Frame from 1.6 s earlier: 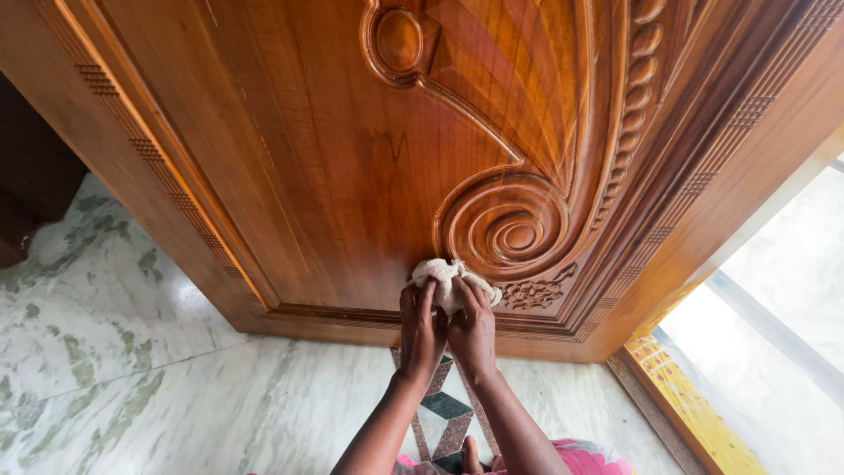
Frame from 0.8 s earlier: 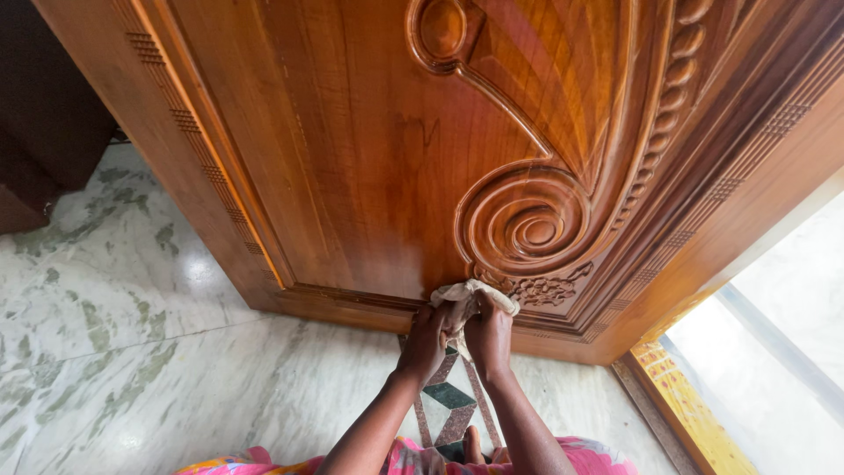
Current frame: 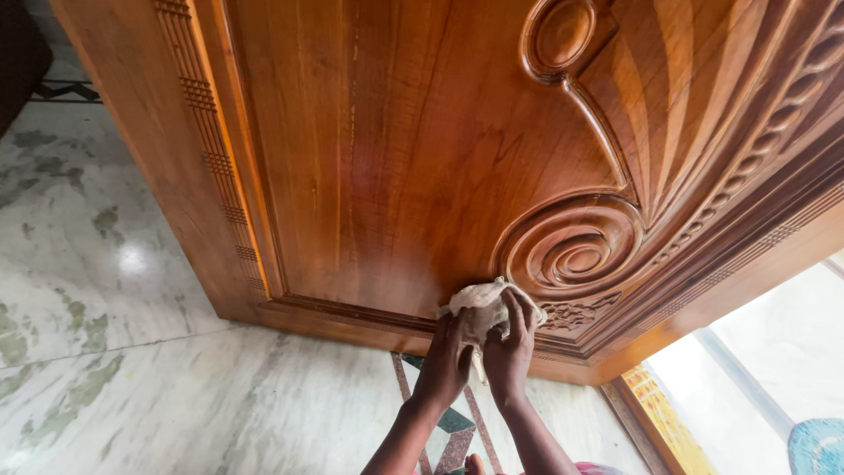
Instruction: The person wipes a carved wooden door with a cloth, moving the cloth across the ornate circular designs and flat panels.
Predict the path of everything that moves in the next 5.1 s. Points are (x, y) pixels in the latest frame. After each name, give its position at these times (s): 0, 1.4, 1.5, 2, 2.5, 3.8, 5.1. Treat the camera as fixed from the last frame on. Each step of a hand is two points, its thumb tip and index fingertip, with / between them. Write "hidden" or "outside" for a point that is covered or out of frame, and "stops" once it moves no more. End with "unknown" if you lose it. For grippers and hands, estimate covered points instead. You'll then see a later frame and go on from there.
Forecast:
beige cleaning cloth: (485, 311) (551, 319) (549, 320) (509, 335) (482, 332) (457, 327) (460, 333)
left hand: (471, 348)/(466, 306) (504, 382)/(507, 334) (499, 378)/(501, 332) (489, 369)/(489, 324) (462, 340)/(468, 313) (455, 338)/(449, 312) (462, 355)/(464, 319)
right hand: (502, 335)/(507, 292) (585, 326)/(623, 291) (577, 329)/(617, 296) (543, 342)/(565, 328) (491, 340)/(513, 315) (467, 343)/(468, 313) (490, 340)/(490, 315)

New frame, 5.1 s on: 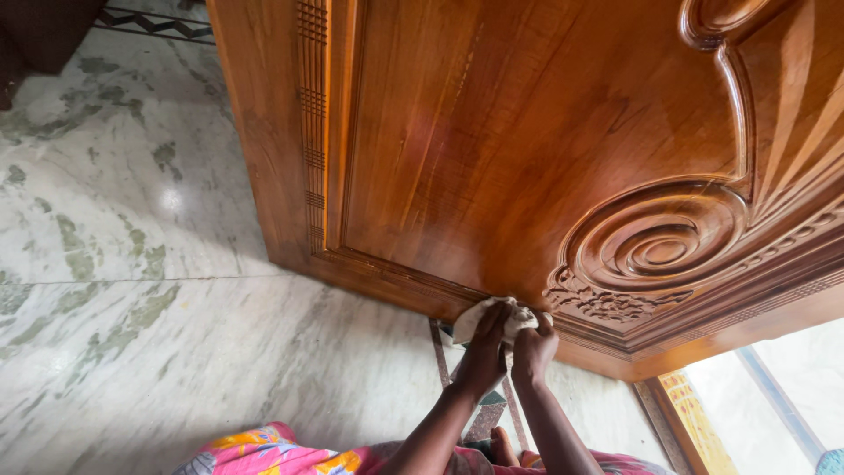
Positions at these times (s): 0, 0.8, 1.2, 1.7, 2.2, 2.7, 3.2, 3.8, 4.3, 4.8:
beige cleaning cloth: (498, 319) (442, 306) (468, 312) (461, 312) (418, 294) (383, 276) (388, 277) (476, 307) (512, 319) (532, 324)
left hand: (500, 341)/(508, 306) (440, 308)/(425, 279) (469, 323)/(459, 287) (472, 320)/(471, 292) (421, 296)/(409, 271) (383, 272)/(356, 254) (388, 274)/(357, 256) (483, 313)/(469, 290) (502, 331)/(505, 302) (498, 346)/(512, 312)
right hand: (527, 331)/(529, 306) (466, 324)/(465, 291) (503, 317)/(498, 299) (491, 312)/(482, 294) (435, 341)/(438, 297) (431, 340)/(423, 303) (441, 330)/(432, 303) (488, 332)/(488, 298) (498, 334)/(525, 308) (539, 335)/(560, 320)

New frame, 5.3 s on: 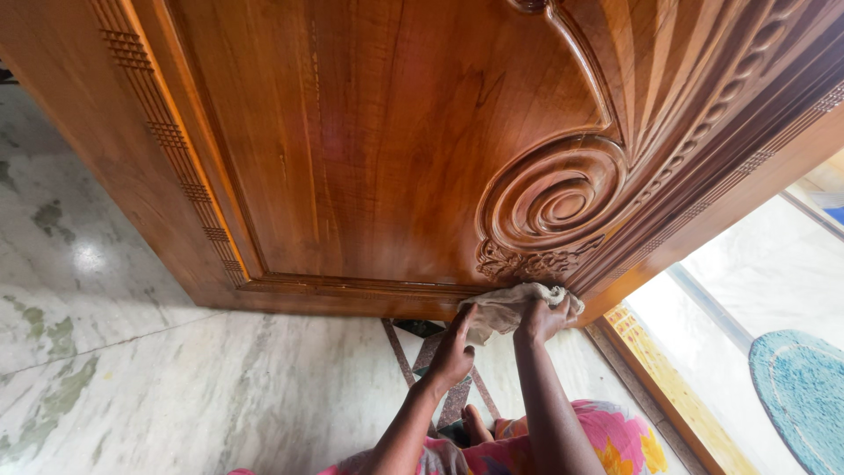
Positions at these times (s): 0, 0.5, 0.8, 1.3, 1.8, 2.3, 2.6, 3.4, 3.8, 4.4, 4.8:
beige cleaning cloth: (514, 306) (508, 308) (484, 308) (432, 305) (463, 302) (408, 299) (394, 300) (452, 303) (416, 300) (468, 308) (445, 303)
left hand: (467, 350)/(474, 302) (461, 339)/(468, 301) (458, 329)/(467, 300) (416, 313)/(409, 297) (454, 311)/(437, 297) (421, 313)/(414, 289) (393, 312)/(378, 289) (438, 323)/(451, 295) (411, 319)/(414, 293) (443, 329)/(457, 296) (428, 319)/(438, 287)
right hand: (538, 302)/(564, 296) (514, 309)/(539, 292) (478, 318)/(491, 295) (437, 318)/(443, 292) (501, 318)/(513, 294) (447, 329)/(445, 294) (438, 331)/(421, 298) (486, 321)/(478, 294) (451, 327)/(435, 293) (506, 316)/(515, 291) (471, 330)/(478, 285)

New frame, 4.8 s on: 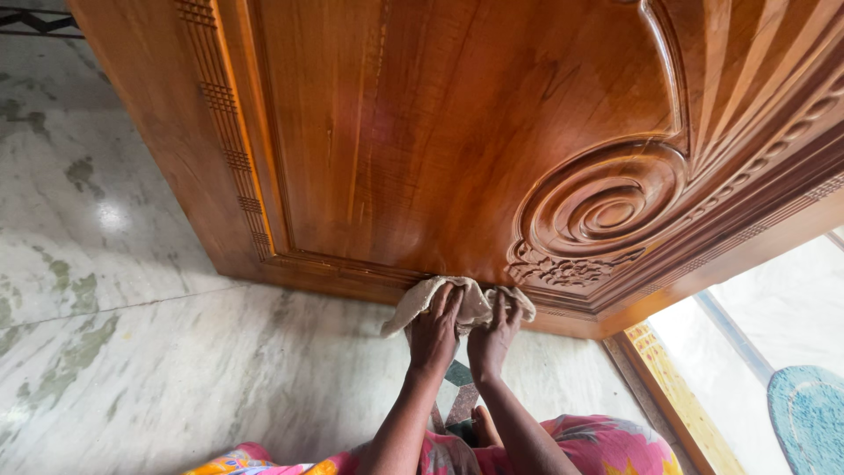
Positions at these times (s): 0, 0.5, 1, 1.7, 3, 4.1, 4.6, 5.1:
beige cleaning cloth: (464, 302) (427, 296) (397, 295) (361, 286) (453, 303) (505, 312) (479, 313) (487, 312)
left hand: (446, 316)/(459, 286) (419, 305)/(426, 280) (383, 299)/(374, 270) (343, 290)/(315, 265) (445, 319)/(430, 281) (471, 330)/(471, 293) (453, 318)/(451, 290) (457, 319)/(453, 292)
right hand: (487, 332)/(500, 287) (456, 331)/(442, 286) (448, 334)/(424, 283) (437, 336)/(410, 289) (489, 319)/(483, 290) (549, 313)/(567, 300) (506, 309)/(521, 289) (526, 310)/(530, 294)

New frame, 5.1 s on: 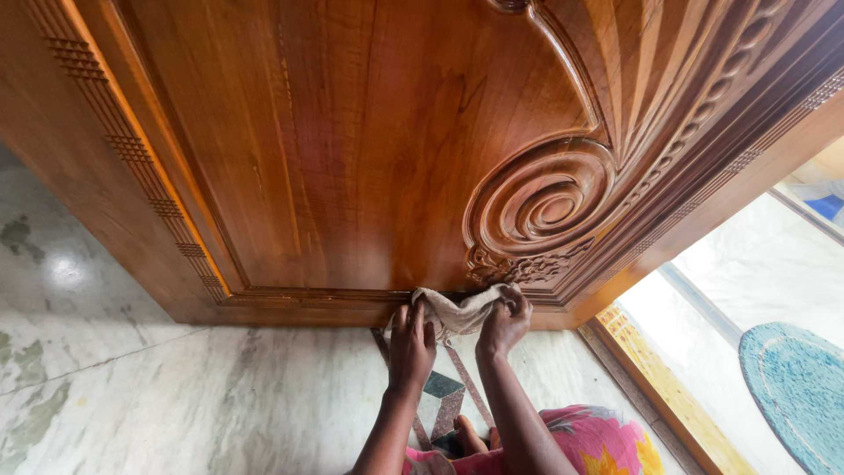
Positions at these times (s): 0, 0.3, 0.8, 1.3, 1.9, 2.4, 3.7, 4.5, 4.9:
beige cleaning cloth: (459, 313) (481, 310) (495, 301) (510, 285) (496, 297) (473, 297) (436, 276) (438, 280) (452, 264)
left hand: (429, 324)/(421, 297) (447, 330)/(441, 297) (456, 332)/(453, 293) (466, 326)/(462, 282) (458, 329)/(449, 290) (417, 305)/(411, 299) (436, 313)/(427, 278) stops
right hand: (498, 305)/(500, 290) (538, 295)/(548, 287) (557, 284)/(570, 274) (577, 264)/(595, 245) (538, 270)/(562, 239) (518, 268)/(536, 265) (455, 277)/(460, 237) (466, 279)/(464, 242) (478, 245)/(480, 200)

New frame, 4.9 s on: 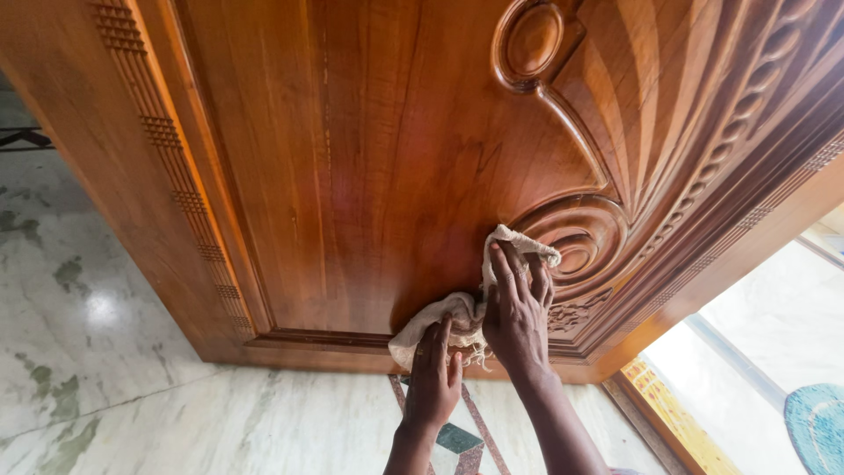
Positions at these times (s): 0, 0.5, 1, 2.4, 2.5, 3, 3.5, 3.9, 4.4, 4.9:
beige cleaning cloth: (472, 306) (529, 277) (551, 276) (557, 270) (560, 267) (615, 244) (595, 245) (573, 282) (565, 291) (635, 223)
left hand: (459, 353)/(448, 315) (479, 368)/(467, 321) (535, 305)/(526, 266) (533, 279)/(539, 236) (536, 280)/(548, 230) (596, 268)/(641, 222) (611, 273)/(652, 233) (573, 307)/(618, 272) (561, 312)/(605, 281) (634, 235)/(705, 202)
right hand: (497, 288)/(498, 246) (558, 254)/(598, 216) (595, 262)/(637, 239) (583, 275)/(596, 240) (591, 270)/(606, 239) (630, 264)/(664, 226) (621, 276)/(648, 241) (602, 304)/(628, 274) (599, 313)/(614, 288) (637, 275)/(669, 240)

